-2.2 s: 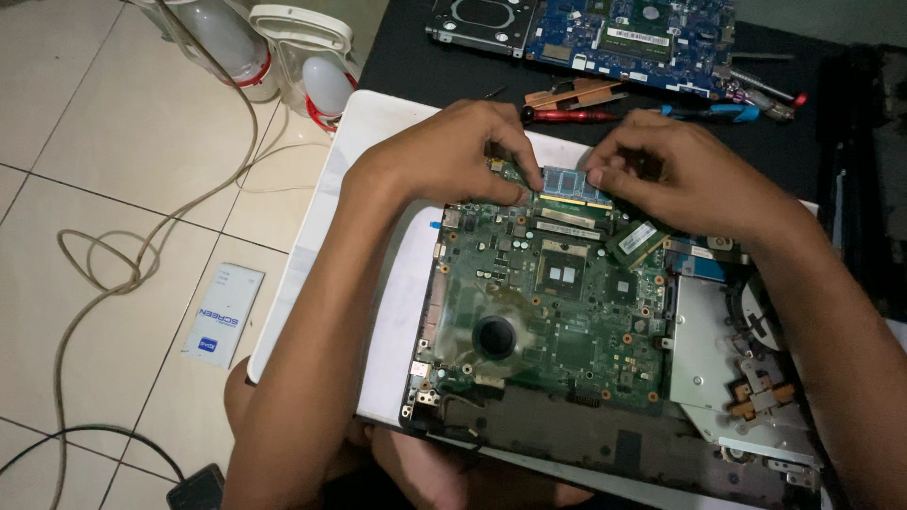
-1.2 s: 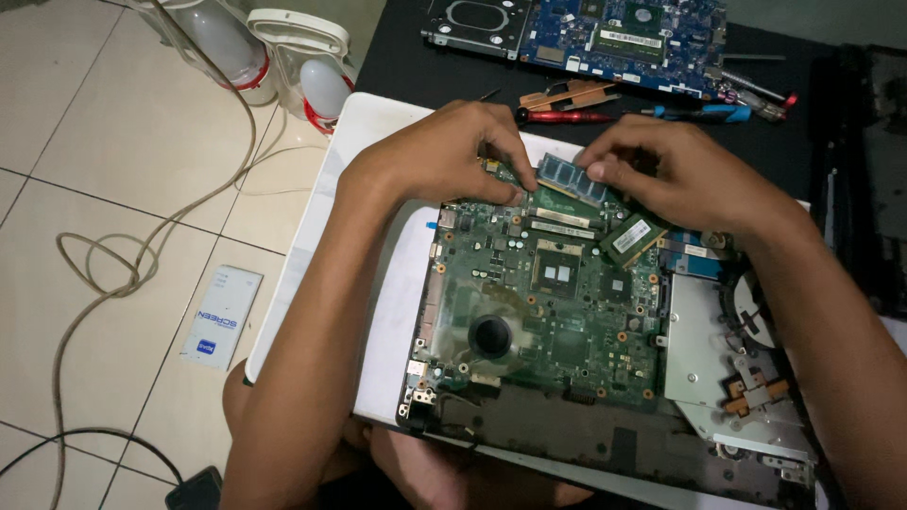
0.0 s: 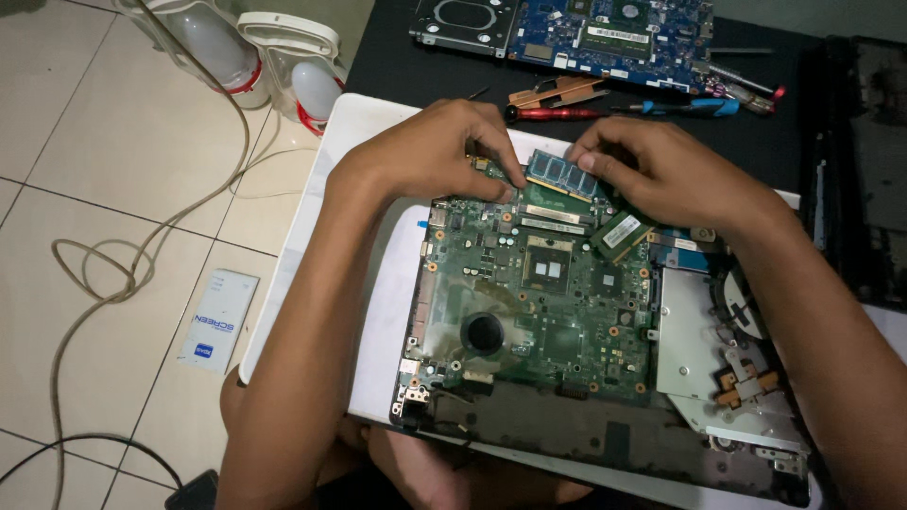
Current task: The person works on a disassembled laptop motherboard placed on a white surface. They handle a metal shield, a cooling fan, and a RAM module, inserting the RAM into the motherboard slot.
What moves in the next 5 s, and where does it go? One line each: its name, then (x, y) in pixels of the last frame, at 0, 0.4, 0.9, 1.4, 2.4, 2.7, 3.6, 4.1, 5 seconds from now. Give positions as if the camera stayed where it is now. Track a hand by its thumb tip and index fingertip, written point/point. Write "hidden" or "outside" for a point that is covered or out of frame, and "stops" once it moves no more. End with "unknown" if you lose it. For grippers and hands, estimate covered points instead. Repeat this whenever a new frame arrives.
left hand: (509, 201)/(526, 188) (510, 201)/(527, 188) (509, 202)/(526, 189) (507, 202)/(527, 187) (509, 202)/(526, 189) (508, 200)/(525, 189) (515, 182)/(533, 164) (516, 183)/(534, 163) (530, 168)/(535, 164)

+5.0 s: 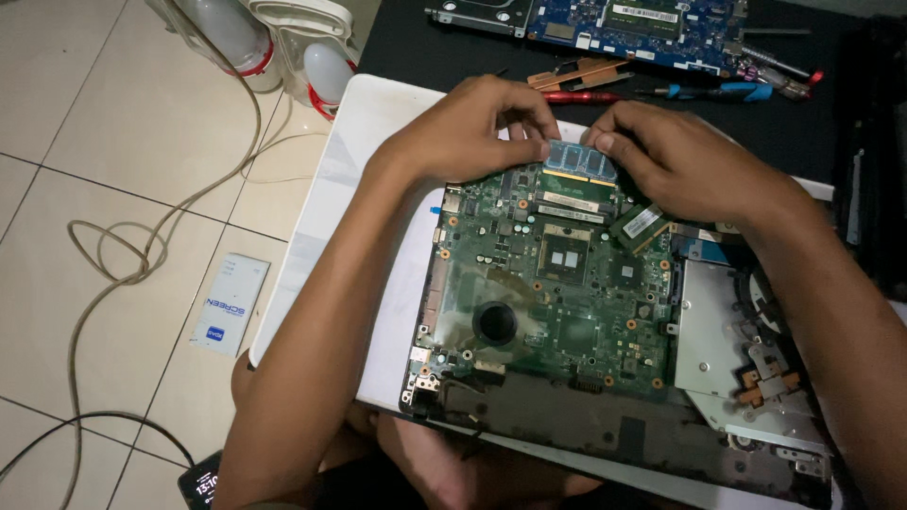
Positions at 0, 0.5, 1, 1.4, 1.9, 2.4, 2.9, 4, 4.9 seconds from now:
left hand: (550, 152)/(555, 147) (549, 151)/(550, 152) (545, 144)/(551, 150) (546, 147)/(551, 153) (549, 153)/(550, 155) (542, 157)/(551, 159) (535, 161)/(538, 159) (535, 156)/(544, 158) (580, 182)/(568, 165)
right hand: (604, 145)/(591, 149) (598, 146)/(590, 151) (594, 142)/(592, 155) (594, 144)/(592, 153) (597, 147)/(590, 155) (593, 159)/(582, 158) (606, 158)/(584, 148) (607, 162)/(586, 157) (645, 196)/(614, 189)

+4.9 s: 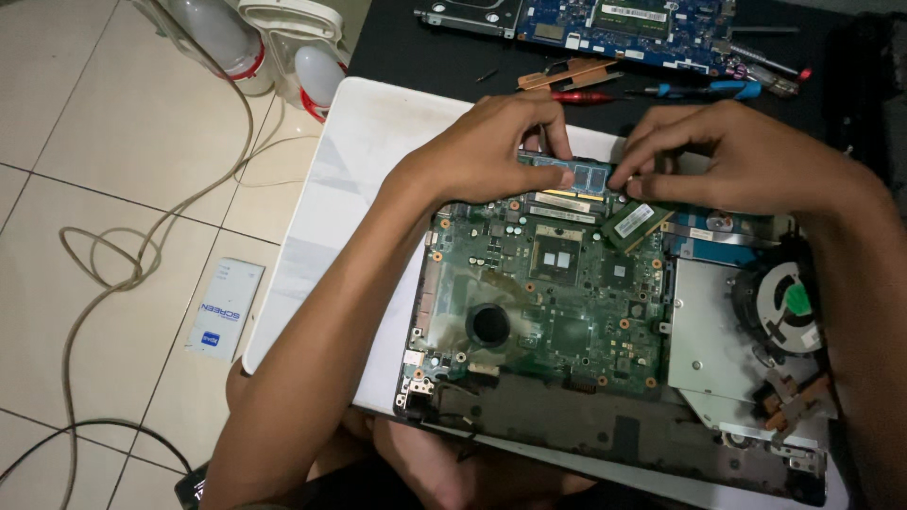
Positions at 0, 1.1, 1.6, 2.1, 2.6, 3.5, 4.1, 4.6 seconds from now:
left hand: (573, 182)/(561, 165) (570, 183)/(558, 169) (569, 183)/(555, 168) (569, 182)/(579, 164) (572, 172)/(568, 169) (557, 169)/(565, 173) (522, 183)/(546, 163) (517, 181)/(546, 158)
right hand: (638, 195)/(608, 189) (632, 202)/(614, 188) (627, 197)/(608, 193) (625, 196)/(605, 188) (626, 197)/(606, 190) (622, 207)/(606, 200) (616, 209)/(594, 179) (626, 221)/(593, 182)

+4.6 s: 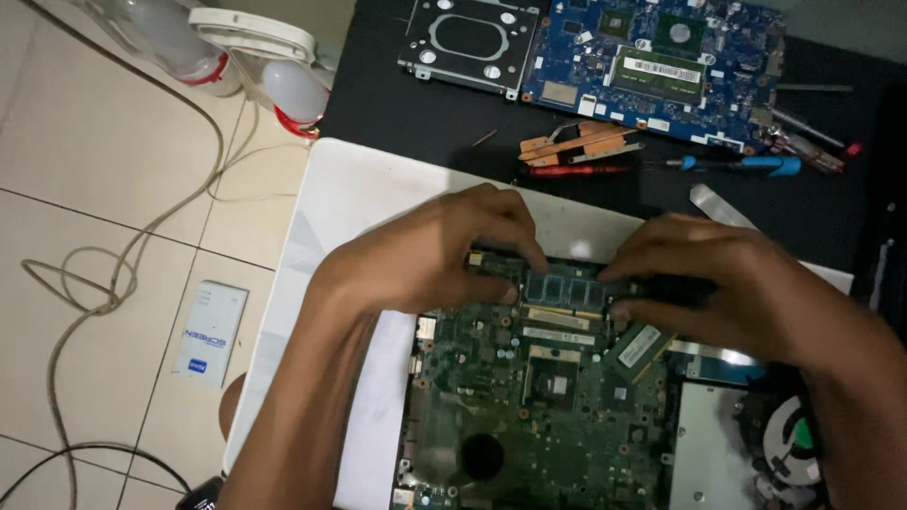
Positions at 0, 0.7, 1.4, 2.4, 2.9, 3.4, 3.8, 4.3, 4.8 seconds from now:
blue RAM module: (564, 292) (562, 291) (559, 294) (546, 290) (548, 293) (547, 293) (549, 294) (542, 291) (538, 292)
left hand: (510, 299)/(544, 275) (506, 300)/(540, 276) (501, 300)/(525, 260) (502, 295)/(508, 268) (506, 299)/(513, 265) (501, 298)/(510, 267) (498, 298)/(507, 266) (506, 284)/(509, 275) (504, 273)/(517, 279)
right hand: (629, 328)/(596, 279) (629, 325)/(589, 272) (617, 322)/(580, 283) (583, 332)/(546, 277) (572, 310)/(547, 271) (562, 308)/(544, 275) (569, 309)/(548, 278) (573, 325)/(553, 285) (574, 327)/(542, 275)

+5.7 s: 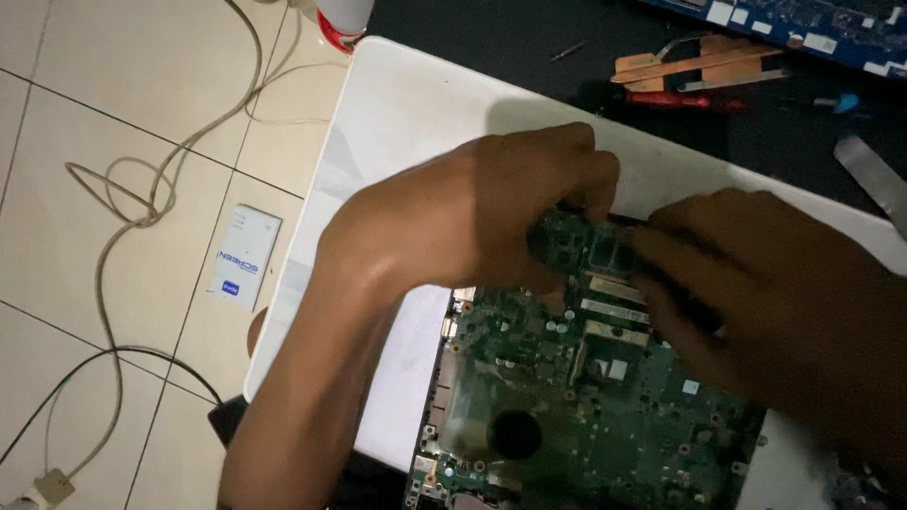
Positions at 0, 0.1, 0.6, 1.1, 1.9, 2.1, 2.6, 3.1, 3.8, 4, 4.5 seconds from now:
blue RAM module: (614, 254) (618, 258) (623, 258) (628, 253) (639, 257) (657, 229) (641, 266) stops
laptop chassis with green motherboard: (655, 429) (656, 433) (660, 441) (659, 443) (661, 450) (659, 448) (655, 435) (655, 430) (652, 424) stops
left hand: (549, 310)/(587, 217) (548, 311)/(586, 229) (556, 308)/(597, 227) (554, 316)/(596, 226) (561, 313)/(603, 247) (561, 323)/(601, 242) (551, 311)/(572, 217) (556, 309)/(572, 220) (552, 307)/(588, 225) (553, 308)/(589, 229) (564, 295)/(615, 237)
right hand: (648, 306)/(624, 242) (647, 303)/(624, 233) (617, 277)/(618, 231) (617, 265)/(622, 227) (636, 228)/(621, 233) (655, 192)/(645, 217) (624, 246)/(618, 254) (629, 246)/(614, 242) (628, 249)/(614, 234) (624, 262)/(621, 242) (634, 269)/(631, 247)

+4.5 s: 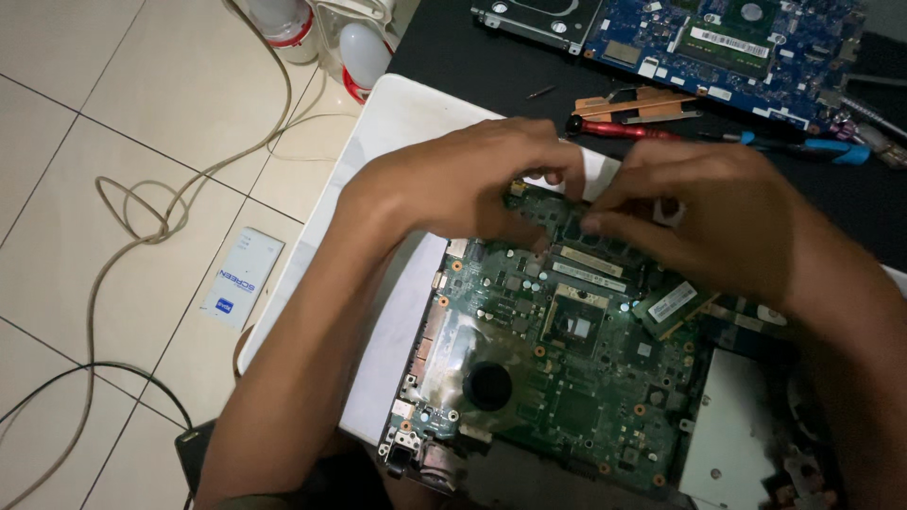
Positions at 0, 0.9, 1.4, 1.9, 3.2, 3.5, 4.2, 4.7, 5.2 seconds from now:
blue RAM module: (598, 235) (594, 231) hidden hidden outside outside (811, 325) (807, 240) hidden
green RAM module with white label: (675, 305) (675, 305) (675, 305) (675, 305) (675, 305) (675, 305) (675, 305) (718, 203) (729, 234)
cooling fan with copper heatsink: (799, 425) (799, 425) (799, 425) (814, 400) outside stops
laptop chassis with green motherboard: (618, 394) (616, 397) (629, 383) (629, 383) (629, 383) (637, 380) (638, 383) (641, 374) (633, 354)
left hand: (539, 253)/(577, 199) (549, 235)/(564, 205) (768, 470)/outside (777, 464)/outside outside outside/(860, 436) (607, 404)/(614, 321) (527, 405)/(441, 301) (548, 309)/(454, 286)
right hand: (595, 235)/(593, 220) (612, 245)/(598, 218) unknown

